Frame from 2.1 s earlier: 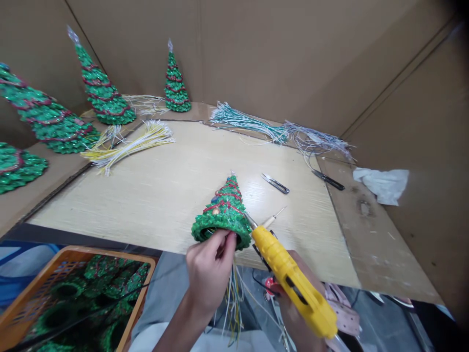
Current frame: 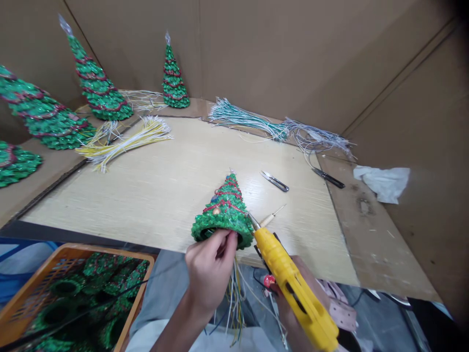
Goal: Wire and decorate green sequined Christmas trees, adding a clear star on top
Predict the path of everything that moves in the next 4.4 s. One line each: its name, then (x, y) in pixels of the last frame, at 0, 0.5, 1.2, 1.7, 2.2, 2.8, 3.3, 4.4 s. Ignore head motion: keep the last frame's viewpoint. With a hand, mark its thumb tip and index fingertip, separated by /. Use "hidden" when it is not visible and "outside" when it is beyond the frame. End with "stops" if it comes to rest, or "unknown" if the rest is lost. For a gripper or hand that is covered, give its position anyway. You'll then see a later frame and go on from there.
small green Christmas tree with dangling wires: (225, 211) (225, 212) (225, 211) (225, 212) (226, 212) (226, 211) (218, 209) (200, 213)
yellow hot glue gun: (293, 287) (293, 288) (293, 284) (313, 257) (341, 232) (336, 237) stops
left hand: (231, 230)/(235, 241) (231, 231)/(235, 241) (231, 230)/(234, 241) (231, 230)/(234, 242) (229, 231)/(231, 246) (224, 232)/(229, 243) (210, 234)/(213, 254) (194, 234)/(208, 240)
right hand: (272, 280)/(273, 272) (272, 278)/(273, 272) (273, 275)/(273, 267) (294, 256)/(297, 249) (331, 241)/(352, 243) (233, 243)/(258, 205) (224, 229)/(232, 209) (197, 225)/(192, 207)

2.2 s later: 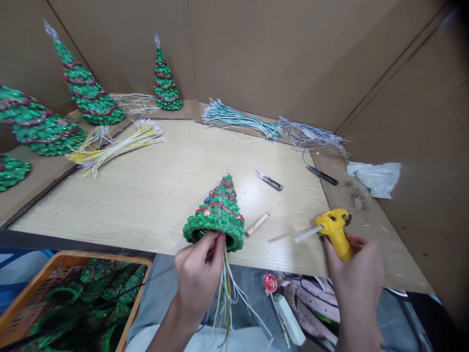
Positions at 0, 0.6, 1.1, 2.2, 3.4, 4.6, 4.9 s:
small green Christmas tree with dangling wires: (218, 213) (218, 212) (210, 211) (191, 215) (182, 216) (190, 216) (191, 215)
left hand: (221, 233)/(223, 247) (217, 234)/(221, 244) (203, 236)/(207, 256) (185, 237)/(200, 242) (175, 239)/(191, 240) (184, 240)/(200, 238) (185, 243)/(198, 242)
right hand: (325, 237)/(346, 239) (225, 244)/(247, 205) (215, 231)/(222, 210) (188, 228)/(181, 210) (184, 227)/(178, 215) (187, 232)/(184, 210) (190, 232)/(187, 212)

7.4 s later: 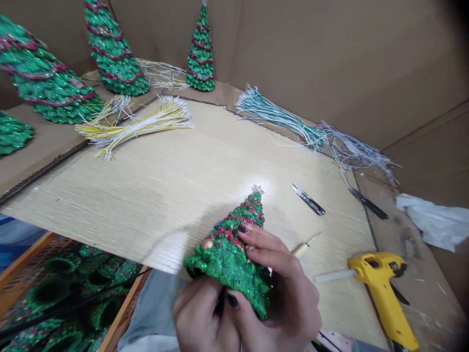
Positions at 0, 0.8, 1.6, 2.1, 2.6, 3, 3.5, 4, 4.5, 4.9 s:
black thread snips with silver blades: (309, 200) (309, 200) (309, 200) (309, 200) (309, 200) (308, 198) (309, 199) (314, 270) (303, 283) (301, 281)
left hand: (224, 280)/(233, 308) (233, 273)/(244, 264) (254, 277)/(237, 289) (251, 271)/(239, 283) (251, 268)/(240, 263) (243, 262)/(228, 268) (251, 266)/(239, 272) (260, 272)/(248, 284) (262, 272)/(250, 270) (262, 280)/(246, 283)
right hand: (239, 277)/(249, 255) (241, 288)/(257, 262) (249, 283)/(257, 262) (249, 286)/(259, 263) (267, 298)/(282, 253) (315, 204)/(313, 201) (314, 204)/(313, 202) (317, 278)/(297, 255) (308, 289)/(291, 268) (304, 287)/(288, 268)

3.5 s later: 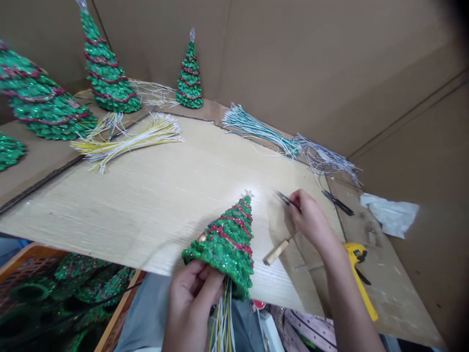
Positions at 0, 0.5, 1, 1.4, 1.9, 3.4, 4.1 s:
black thread snips with silver blades: (288, 201) (284, 254) (276, 265) (274, 264) (274, 266) (270, 259) (268, 260)
left hand: (235, 256)/(226, 265) (242, 259)/(234, 273) (244, 260)/(236, 262) (245, 267)/(233, 273) (238, 268)/(233, 271) (239, 261)/(238, 262) (238, 259)/(238, 262)
right hand: (293, 205)/(291, 203) (287, 260)/(272, 244) (279, 269)/(268, 255) (276, 268)/(265, 256) (280, 273)/(267, 256) (273, 263)/(260, 254) (266, 263)/(254, 254)

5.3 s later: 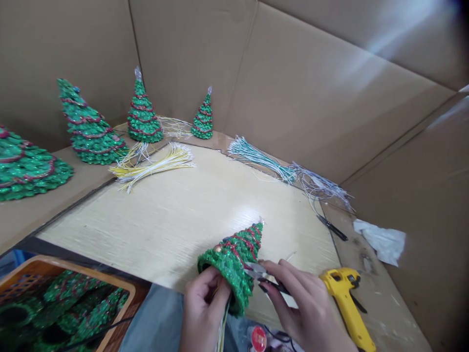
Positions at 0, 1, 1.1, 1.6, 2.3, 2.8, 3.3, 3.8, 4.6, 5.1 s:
small green Christmas tree with dangling wires: (233, 259) (233, 260) (234, 262) (240, 265) (237, 260) (238, 262) (256, 265) (257, 267) (255, 268) (252, 267)
black thread snips with silver blades: (267, 277) (266, 280) (266, 281) (267, 285) (284, 237) (290, 241) stops
left hand: (242, 269)/(239, 275) (241, 275)/(241, 267) (240, 275)/(240, 265) (246, 275)/(242, 272) (229, 260)/(235, 238) (238, 269)/(237, 236) (252, 285)/(261, 258) (247, 287)/(265, 263) (250, 287)/(265, 272) (249, 283)/(259, 271)
right hand: (270, 283)/(262, 269) (267, 279)/(264, 296) (268, 280)/(264, 297) (271, 287)/(262, 298) (284, 238)/(282, 237) (277, 242)/(273, 225) (256, 293)/(260, 270) (262, 290)/(264, 282) (258, 290)/(270, 263) (254, 289)/(265, 263)

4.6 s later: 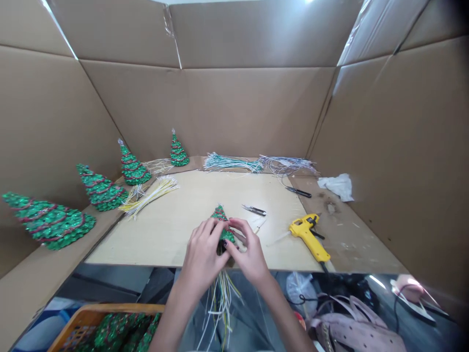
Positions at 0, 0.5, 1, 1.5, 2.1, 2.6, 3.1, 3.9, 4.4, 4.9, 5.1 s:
small green Christmas tree with dangling wires: (221, 229) (220, 229) (219, 229) (219, 225) (220, 227) (219, 224) (219, 227) (210, 231) stops
left hand: (223, 242)/(229, 229) (222, 240)/(226, 231) (222, 239)/(225, 230) (223, 239)/(225, 231) (223, 239)/(225, 231) (221, 239)/(223, 222) (223, 238)/(223, 224) (214, 250)/(219, 237) (217, 240)/(223, 242) stops
right hand: (226, 241)/(229, 222) (223, 240)/(225, 223) (221, 238)/(226, 222) (220, 237)/(224, 217) (220, 238)/(223, 220) (221, 238)/(223, 227) (220, 237)/(223, 230) stops

